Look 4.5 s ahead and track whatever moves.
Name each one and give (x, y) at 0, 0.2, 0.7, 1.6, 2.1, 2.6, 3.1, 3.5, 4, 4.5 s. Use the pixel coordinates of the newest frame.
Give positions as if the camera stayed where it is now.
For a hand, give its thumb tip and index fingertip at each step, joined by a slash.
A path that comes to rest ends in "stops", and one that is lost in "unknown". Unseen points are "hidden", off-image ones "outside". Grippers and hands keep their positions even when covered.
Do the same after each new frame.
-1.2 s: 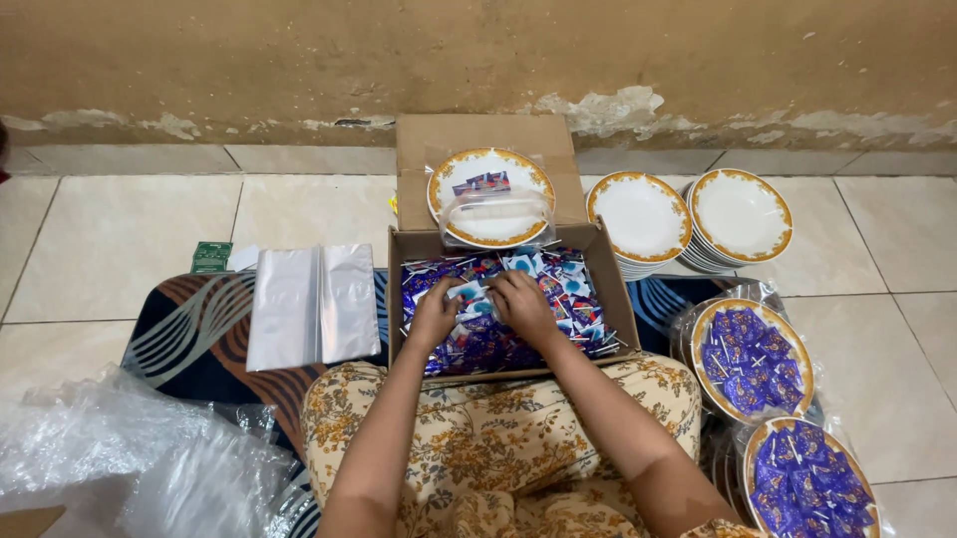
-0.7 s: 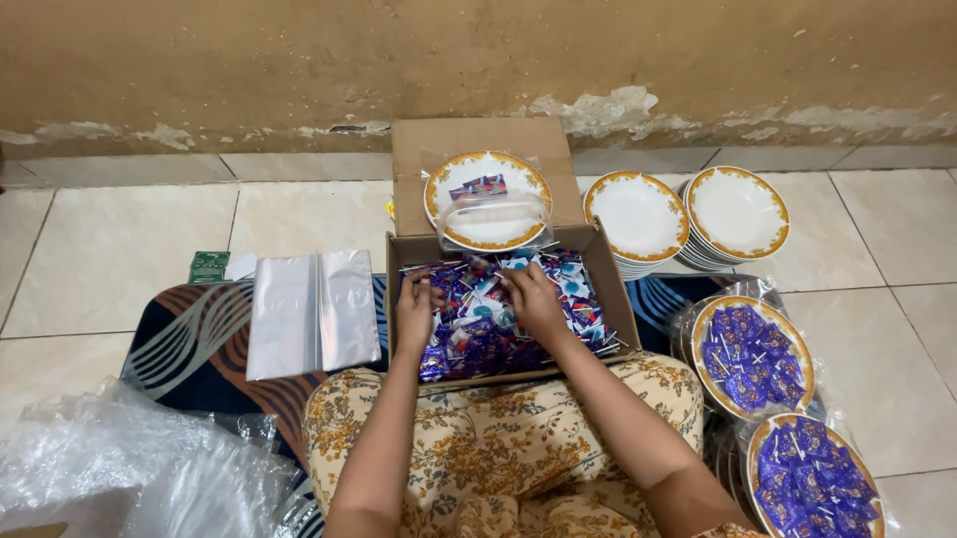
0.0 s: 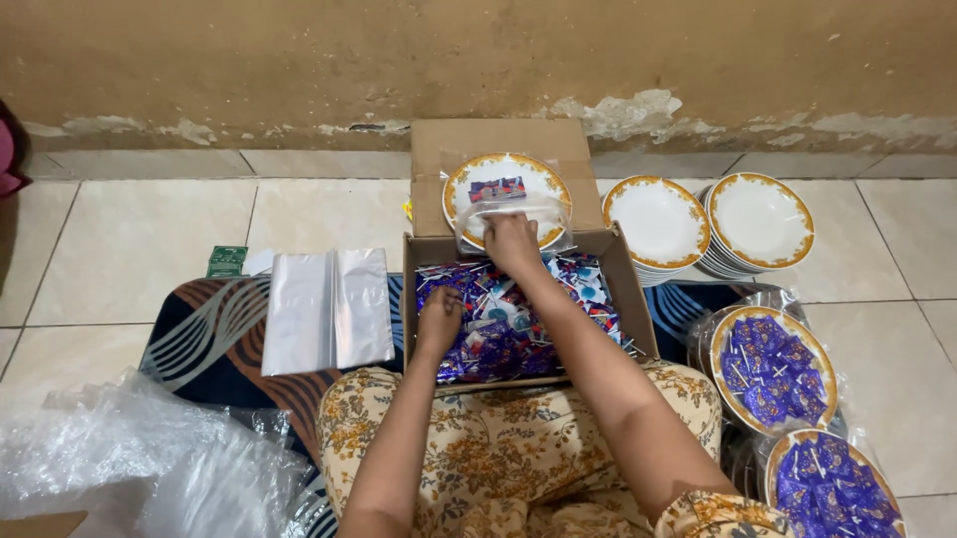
purple and red wrapped lollipop: hidden hidden hidden hidden hidden (486, 320) (520, 215) (524, 190) stops
left hand: (458, 305)/(458, 296) (459, 309)/(460, 301) (465, 326)/(465, 304) (463, 316)/(464, 303) (481, 309)/(478, 297) (460, 294)/(457, 286) (445, 290)/(450, 289) (450, 300)/(454, 294) (448, 305)/(450, 300) (446, 306)/(447, 300)
right hand: (492, 234)/(484, 220) (496, 248)/(484, 236) (527, 306)/(525, 293) (520, 302)/(519, 286) (491, 307)/(495, 276) (494, 322)/(490, 318) (529, 233)/(522, 230) (519, 229)/(524, 227) (504, 302)/(498, 295) (495, 302)/(498, 286)

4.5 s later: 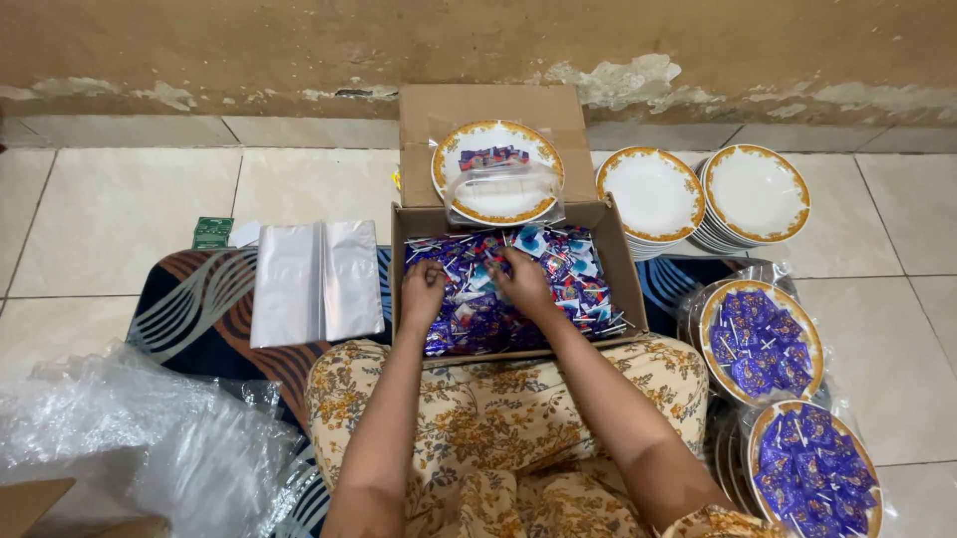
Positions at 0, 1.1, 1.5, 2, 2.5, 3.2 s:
purple and red wrapped lollipop: (492, 253) (507, 192) (510, 163) (492, 150) stops
left hand: (440, 276)/(442, 270) (449, 268)/(454, 268) (450, 277)/(452, 269) (468, 287)/(466, 256) (470, 291)/(472, 274) (464, 298)/(474, 275)
right hand: (490, 272)/(493, 256) (525, 208)/(524, 205) (498, 188)/(495, 182) (515, 245)/(508, 239) (510, 304)/(501, 285) (540, 259)/(550, 254)

